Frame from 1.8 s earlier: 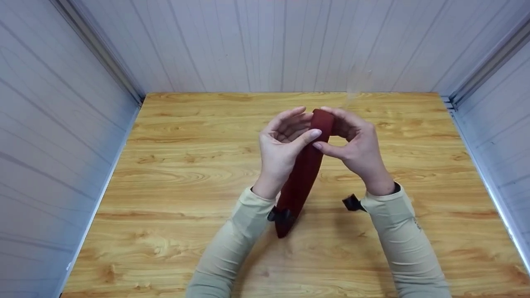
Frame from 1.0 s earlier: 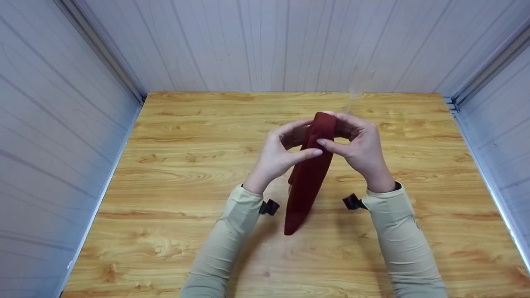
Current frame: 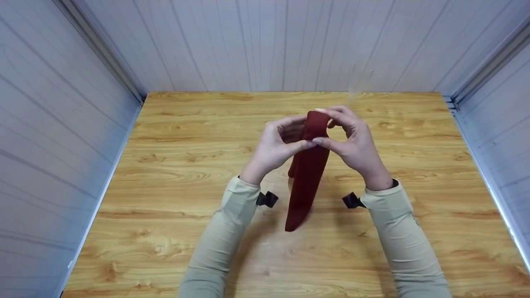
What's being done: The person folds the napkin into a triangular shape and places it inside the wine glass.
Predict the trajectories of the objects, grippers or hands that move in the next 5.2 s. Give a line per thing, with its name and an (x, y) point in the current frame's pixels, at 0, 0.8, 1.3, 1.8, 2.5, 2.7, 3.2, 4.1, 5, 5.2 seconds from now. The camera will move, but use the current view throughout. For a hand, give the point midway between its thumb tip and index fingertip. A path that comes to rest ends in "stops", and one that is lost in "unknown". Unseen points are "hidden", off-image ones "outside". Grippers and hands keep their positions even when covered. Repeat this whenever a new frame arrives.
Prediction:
left hand: (312, 129) (302, 119) (305, 121) (308, 123) (309, 132) (309, 138) (307, 136) (309, 134) (309, 127) (307, 125)
right hand: (312, 124) (312, 135) (306, 136) (307, 138) (310, 135) (311, 136) (315, 123) (308, 118) (309, 117) (310, 124)

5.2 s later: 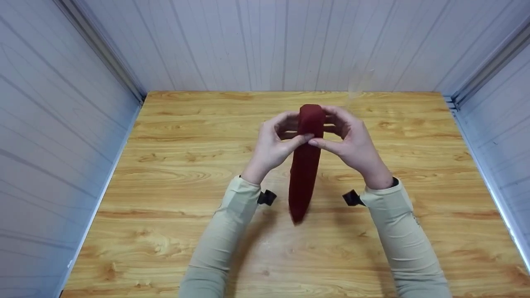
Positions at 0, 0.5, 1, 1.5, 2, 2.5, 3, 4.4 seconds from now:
dark red cloth napkin: (306, 157) (305, 156) (305, 151) (305, 150) (300, 143) (303, 142) (309, 146) (308, 145)
left hand: (307, 125) (307, 124) (306, 118) (305, 118) (299, 114) (305, 119) (309, 136) (296, 151)
right hand: (310, 123) (308, 132) (314, 132) (312, 133) (314, 144) (315, 141) (318, 135) (308, 147)

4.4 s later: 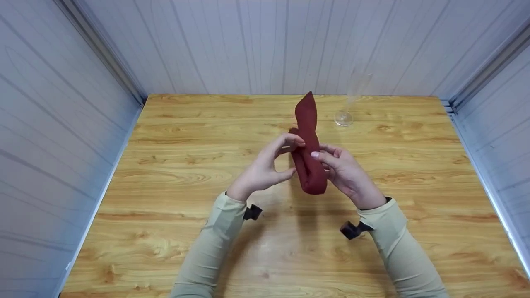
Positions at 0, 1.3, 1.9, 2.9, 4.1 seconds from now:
dark red cloth napkin: (308, 147) (305, 133) stops
right hand: (308, 150) (304, 160) (304, 162) (305, 160) (310, 153)

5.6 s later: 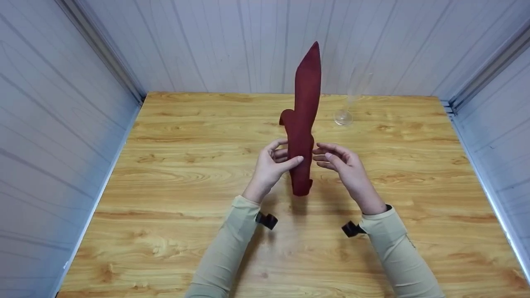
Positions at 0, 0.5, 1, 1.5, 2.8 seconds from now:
right hand: (318, 148) (323, 147) (330, 146) (342, 133) (355, 100)

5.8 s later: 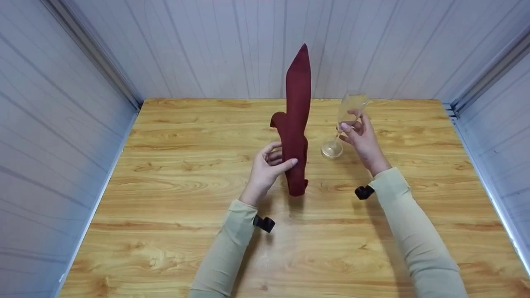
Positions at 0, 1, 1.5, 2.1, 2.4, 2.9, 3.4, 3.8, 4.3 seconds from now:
dark red cloth napkin: (295, 125) (281, 122) (280, 118) (283, 118) (287, 119) (292, 117) (293, 115) (297, 112) (300, 108)
clear wine glass: (345, 123) (327, 158) (314, 181) (306, 193) stops
left hand: (288, 150) (277, 148) (276, 144) (281, 144) (284, 145) (288, 143) (289, 140) (292, 138) (295, 134)
right hand: (343, 117) (323, 155) (311, 180) (302, 191) (301, 192) (302, 195) (311, 194) (312, 145) (305, 139)

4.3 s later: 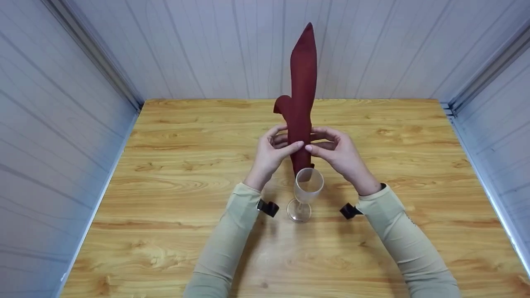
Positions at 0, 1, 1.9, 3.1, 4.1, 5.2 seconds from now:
dark red cloth napkin: (300, 107) (303, 92) (305, 93) (308, 110) (310, 115) (308, 124)
left hand: (295, 133) (297, 116) (298, 122) (301, 136) (300, 140) (299, 151)
right hand: (304, 137) (309, 119) (312, 126) (314, 158) (309, 170) (316, 165)

